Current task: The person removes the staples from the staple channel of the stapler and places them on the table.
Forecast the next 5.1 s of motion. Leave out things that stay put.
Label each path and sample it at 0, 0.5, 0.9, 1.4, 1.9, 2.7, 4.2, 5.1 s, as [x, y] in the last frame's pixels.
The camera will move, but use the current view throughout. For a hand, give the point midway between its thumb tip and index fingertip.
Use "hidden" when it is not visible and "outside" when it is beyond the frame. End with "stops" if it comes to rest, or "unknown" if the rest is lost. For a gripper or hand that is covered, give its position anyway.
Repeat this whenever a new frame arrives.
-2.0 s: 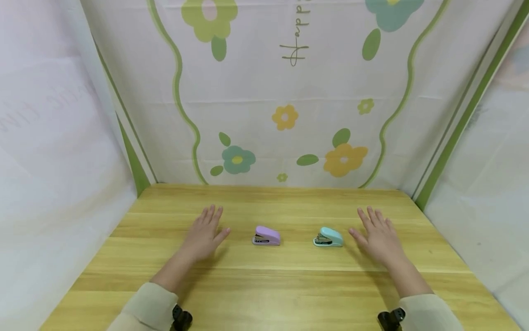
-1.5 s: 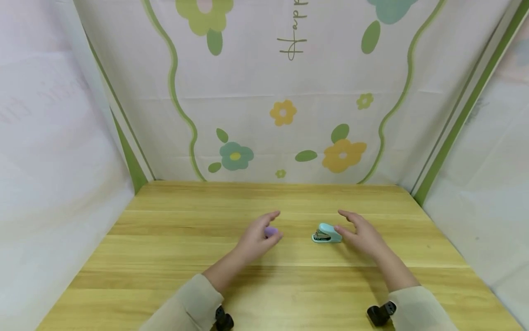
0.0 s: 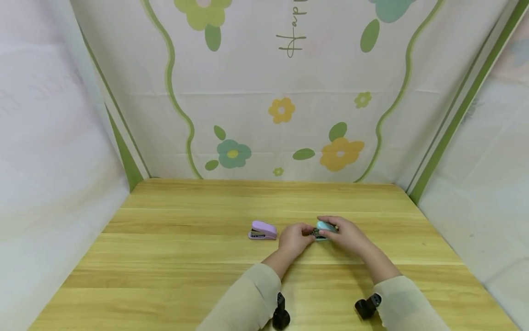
mint green stapler: [324, 231] [324, 232] [326, 231] [328, 232] [332, 232] [336, 233] [329, 234] [343, 227]
right hand: [320, 225] [321, 225] [326, 222] [331, 220] [342, 219] [356, 224] [332, 231] [323, 235]

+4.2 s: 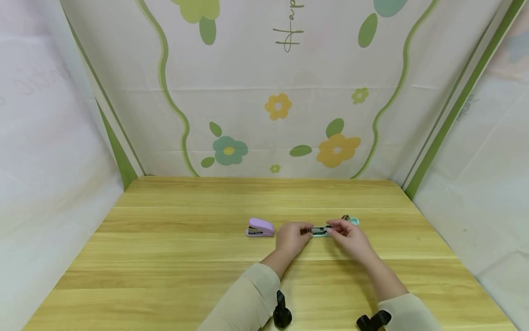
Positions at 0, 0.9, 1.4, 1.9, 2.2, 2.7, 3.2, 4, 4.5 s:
mint green stapler: [326, 231] [341, 223] [341, 223] [340, 223] [340, 222] [333, 229] stops
silver staple strip: hidden hidden hidden [319, 228] [322, 228] [334, 240] [345, 249] stops
right hand: [329, 228] [321, 232] [321, 230] [320, 228] [324, 229] [338, 241] [350, 250] [348, 253] [350, 246]

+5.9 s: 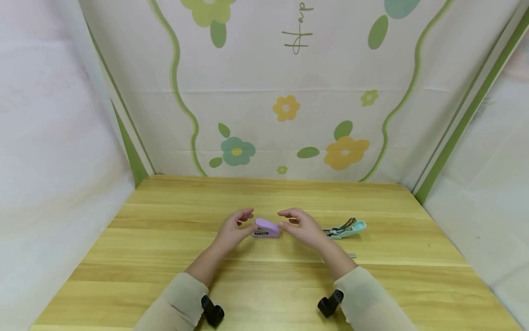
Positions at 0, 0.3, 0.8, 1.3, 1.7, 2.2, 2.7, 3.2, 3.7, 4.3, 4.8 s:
purple stapler: [267, 229] [264, 228] [263, 228] [265, 228] [270, 229] [273, 230] [276, 230] [276, 229] [271, 231] [282, 226] [282, 225]
left hand: [256, 219] [256, 229] stops
right hand: [279, 221] [265, 222] [256, 224] [261, 220] [270, 218] [284, 220] [293, 225] [295, 220] [277, 225] [261, 236] [260, 233]

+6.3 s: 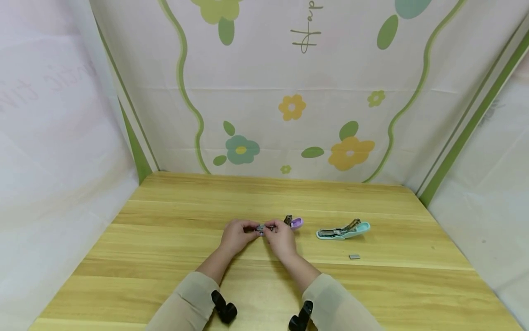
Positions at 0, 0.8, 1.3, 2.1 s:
silver staple strip: [262, 227] [264, 227] [281, 244] [283, 254]
right hand: [263, 229] [265, 228] [282, 248] [286, 257]

